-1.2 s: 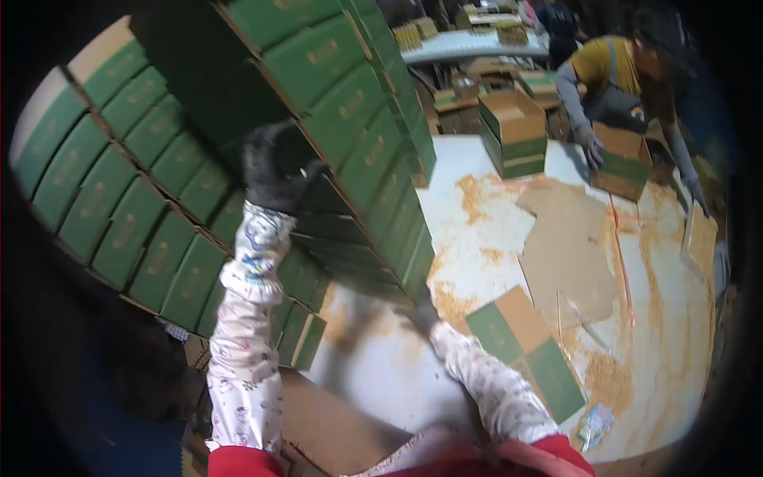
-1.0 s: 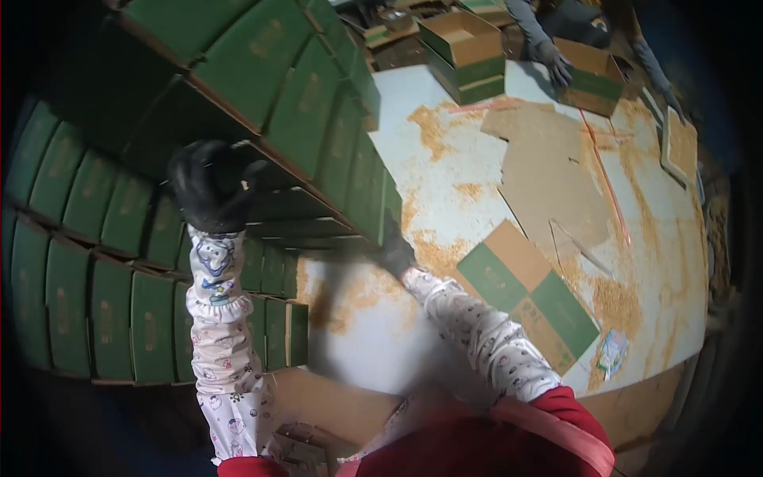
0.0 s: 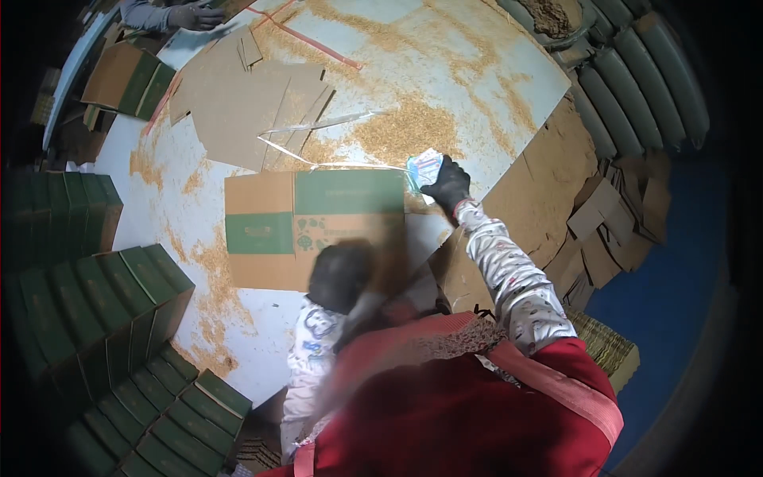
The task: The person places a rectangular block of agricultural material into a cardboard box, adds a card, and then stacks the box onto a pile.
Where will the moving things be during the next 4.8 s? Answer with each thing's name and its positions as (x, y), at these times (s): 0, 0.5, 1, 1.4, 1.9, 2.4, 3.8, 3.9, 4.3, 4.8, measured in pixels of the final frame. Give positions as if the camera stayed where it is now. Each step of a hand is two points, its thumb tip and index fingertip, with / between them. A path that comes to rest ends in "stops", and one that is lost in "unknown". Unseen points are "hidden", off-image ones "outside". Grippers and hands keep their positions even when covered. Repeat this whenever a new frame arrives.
stack of colorful cards: (426, 172) (407, 180) (265, 217) (238, 139) (177, 127) (176, 143) (315, 258) (298, 254) (282, 245) (277, 304)
bunch of plain cardboard sheets: (248, 105) (248, 105) (257, 99) (230, 87) (221, 114) (222, 133) (540, 365) (561, 352) (584, 234) (584, 234)
clear plastic strap: (304, 128) (304, 128) (304, 128) (336, 89) (328, 125) (365, 173) stops
narrow cardboard strip: hidden hidden (163, 58) (163, 58) (163, 58) (166, 85) (383, 35) stops
left hand: (344, 277)/(344, 263) (375, 244)/(370, 228) (265, 230)/(262, 221) (241, 157)/(241, 155) (168, 143)/(169, 142) (163, 151)/(168, 141) (297, 230)/(303, 212) (285, 224)/(291, 209) (271, 233)/(271, 224) (267, 311)/(264, 306)
right hand: (425, 187)/(449, 157) (413, 196)/(404, 183) (305, 78)/(311, 61) (274, 65)/(272, 66) (214, 63)/(217, 64) (233, 98)/(227, 98) (517, 373)/(519, 362) (539, 368)/(538, 358) (562, 243)/(563, 240) (386, 92)/(416, 73)

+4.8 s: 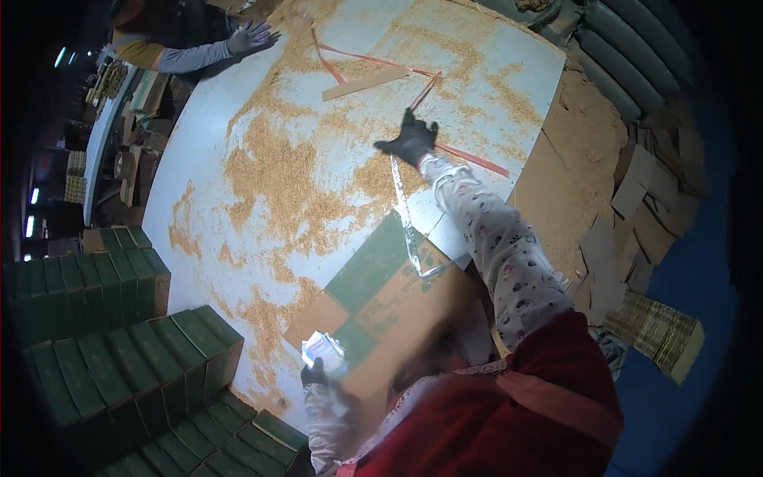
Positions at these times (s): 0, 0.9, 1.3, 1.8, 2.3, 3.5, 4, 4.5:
stack of colorful cards: (324, 354) (297, 375) (284, 411) (337, 324) (376, 286) (449, 419) outside outside
flattened green and brown carton: (379, 310) (343, 351) (317, 293) (351, 178) (474, 14) (385, 301) outside outside
left hand: (316, 360)/(314, 355) (287, 384)/(280, 368) (279, 418)/(275, 405) (325, 331)/(327, 324) (368, 296)/(367, 284) (448, 433)/(433, 408) outside outside
right hand: (392, 144)/(420, 113) (415, 326)/(400, 308) (347, 277)/(352, 258) (460, 242)/(432, 214) (510, 53)/(498, 41) (469, 281)/(438, 288) outside outside

